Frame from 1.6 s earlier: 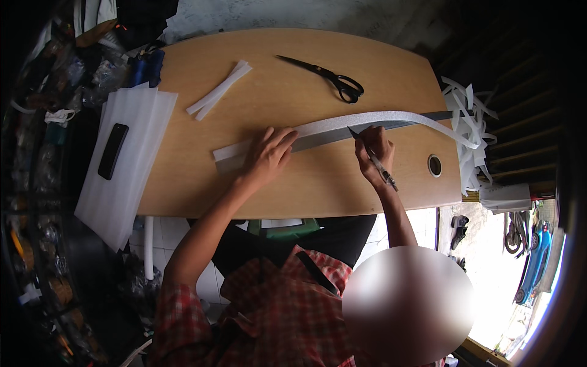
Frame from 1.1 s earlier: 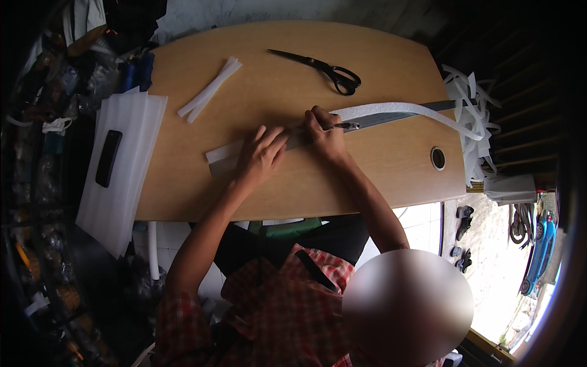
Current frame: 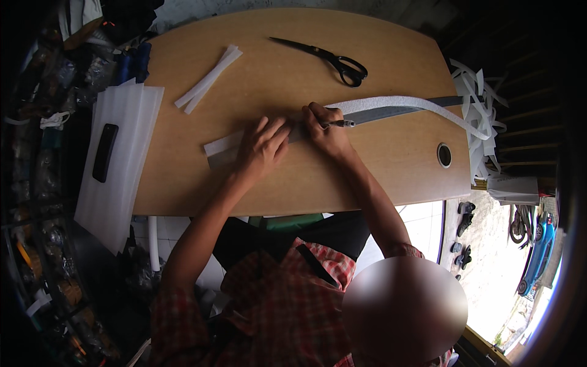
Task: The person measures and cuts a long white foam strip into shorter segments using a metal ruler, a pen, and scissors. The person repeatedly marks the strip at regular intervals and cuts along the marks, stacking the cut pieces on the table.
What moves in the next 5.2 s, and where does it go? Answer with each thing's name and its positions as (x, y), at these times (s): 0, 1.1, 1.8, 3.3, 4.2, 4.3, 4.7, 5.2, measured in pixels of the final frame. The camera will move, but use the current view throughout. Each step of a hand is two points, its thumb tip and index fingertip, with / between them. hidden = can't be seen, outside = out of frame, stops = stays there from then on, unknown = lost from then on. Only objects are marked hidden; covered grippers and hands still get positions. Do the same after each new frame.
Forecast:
black scissors: (328, 57) (328, 57) (328, 57) (324, 56) (336, 151) (341, 166) (343, 176) (335, 181)
pen: (333, 123) (346, 127) (329, 155) (336, 155) stops
long white foam strip: (358, 105) (358, 105) (358, 105) (358, 105) (352, 105) (356, 106) (356, 90) (364, 95)
left hand: (284, 142)/(289, 127) (285, 139)/(292, 126) (283, 134)/(288, 120) (284, 133)/(289, 124) (290, 124)/(286, 120) (292, 124)/(287, 118) (293, 113)/(289, 108) (298, 114)/(292, 109)
right hand: (303, 109)/(310, 118) (316, 114)/(317, 118) (332, 206)/(314, 187) (340, 74)/(340, 65) (342, 193)/(344, 184) (356, 205)/(346, 194) (364, 235)/(345, 205) (347, 237)/(342, 210)

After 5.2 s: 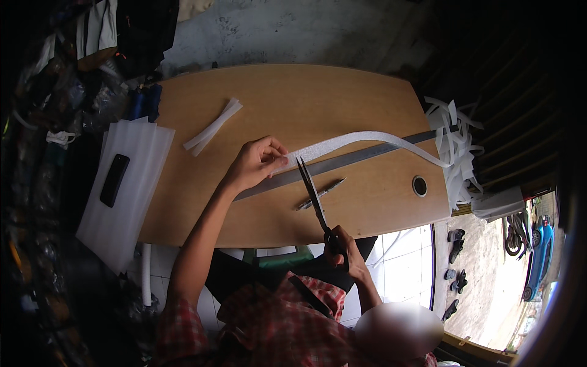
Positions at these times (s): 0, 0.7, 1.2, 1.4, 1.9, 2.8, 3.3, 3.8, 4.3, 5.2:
black scissors: (320, 216) (313, 216) (312, 217) (312, 217) (312, 218) (315, 207) (330, 194) (314, 106) (301, 107) (307, 110)
long white foam strip: (340, 141) (341, 145) (341, 149) (342, 149) (342, 149) (369, 128) (373, 130) (347, 148) (324, 152) (328, 153)
left hand: (288, 160)/(284, 156) (290, 164)/(286, 162) (289, 169)/(283, 168) (289, 169)/(282, 169) (290, 170)/(283, 170) (225, 102)/(222, 96) (280, 143)/(277, 139) (246, 172)/(248, 168) (227, 183)/(231, 175) (220, 186)/(227, 178)
right hand: (333, 260)/(328, 242) (327, 262)/(324, 243) (326, 260)/(321, 243) (323, 260)/(321, 243) (316, 259)/(321, 245) (333, 246)/(326, 235) (327, 226)/(336, 217) (322, 124)/(332, 112) (325, 123)/(319, 111) (303, 170)/(295, 163)

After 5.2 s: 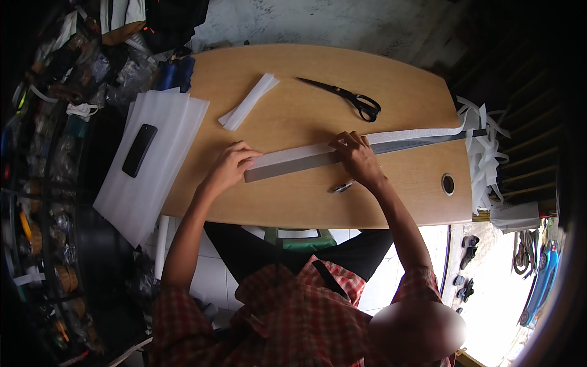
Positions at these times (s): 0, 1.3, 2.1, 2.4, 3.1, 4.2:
pen: (349, 184) (349, 184) (374, 171) (368, 150) (354, 151) (362, 152)
left hand: (252, 162)/(260, 155) (283, 171)/(294, 158) (302, 167)/(314, 154) (307, 166)/(320, 150) (310, 162)/(315, 153) (309, 165)/(317, 156)
right hand: (338, 154)/(331, 145) (332, 159)/(329, 150) (373, 169)/(375, 166) (349, 134)/(342, 137) (329, 137)/(335, 147) (335, 145)/(340, 153)

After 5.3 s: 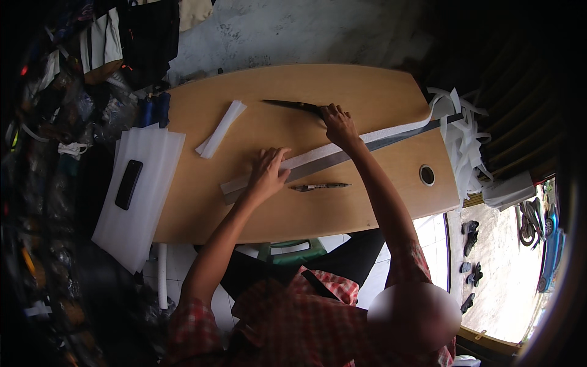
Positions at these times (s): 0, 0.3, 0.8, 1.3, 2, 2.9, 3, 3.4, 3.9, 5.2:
black scissors: (310, 107) (305, 108) (346, 89) (330, 201) (323, 201) (322, 201) (323, 201) (322, 195) (323, 193) (301, 104)
long white foam strip: (341, 146) (335, 142) (340, 131) (335, 124) (337, 130) (337, 132) (337, 128) (363, 121) (363, 121) (342, 142)
left hand: (285, 170)/(286, 159) (284, 166)/(281, 160) (285, 155)/(281, 163) (282, 149)/(277, 160) (288, 154)/(283, 164) (290, 157)/(284, 166) (289, 157)/(283, 167) (245, 114)/(244, 117) (230, 106)/(227, 103) (257, 179)/(260, 169)
right hand: (327, 122)/(322, 113) (322, 117)/(321, 112) (353, 119)/(361, 111) (344, 242)/(344, 227) (329, 235)/(335, 226) (324, 234)/(332, 227) (322, 234)/(333, 226) (335, 230)/(335, 227) (334, 230)/(335, 226) (323, 121)/(317, 109)

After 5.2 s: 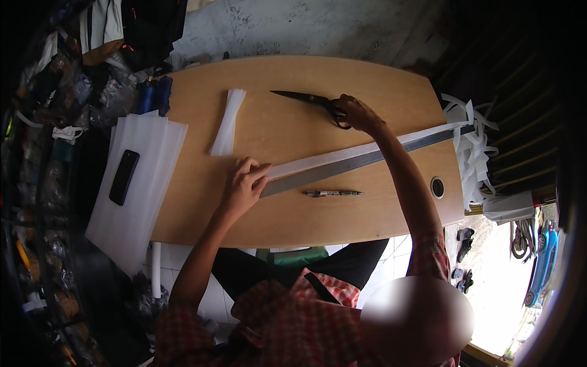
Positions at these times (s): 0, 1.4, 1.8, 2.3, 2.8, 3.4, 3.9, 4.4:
left hand: (266, 177)/(270, 167) (231, 188)/(245, 179) (255, 187)/(260, 180) (275, 180)/(291, 169) (286, 181)/(294, 172) (284, 196)/(280, 177) (279, 204)/(270, 180) (292, 180)/(298, 169)
right hand: (339, 119)/(334, 106) (305, 183)/(296, 171) (326, 169)/(315, 163) (328, 174)/(315, 166) (324, 182)/(314, 165) stops

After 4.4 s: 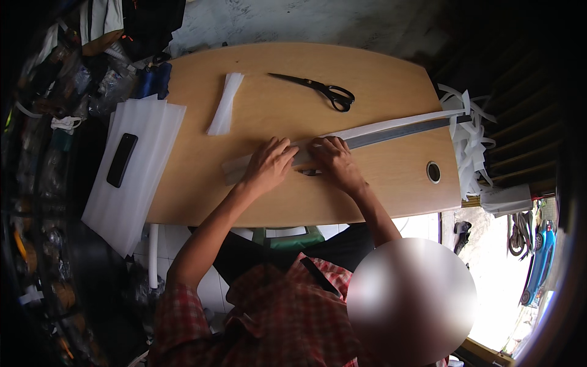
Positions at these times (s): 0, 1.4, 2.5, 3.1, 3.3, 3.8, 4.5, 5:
pen: (317, 172) (335, 138) (335, 139) (333, 167) (320, 179) (317, 171) stops
left hand: (287, 160)/(293, 150) (293, 159)/(298, 151) (292, 159)/(299, 151) (295, 158)/(299, 150) (295, 156)/(299, 149) (294, 155)/(298, 148) (288, 154)/(293, 146) (292, 143)/(289, 138)
right hand: (318, 164)/(311, 149) (312, 129)/(319, 140) (312, 132)/(319, 142) (327, 164)/(332, 161) (326, 180)/(326, 169) (384, 360)/(308, 346) (315, 98)/(304, 99) (340, 102)/(340, 94)

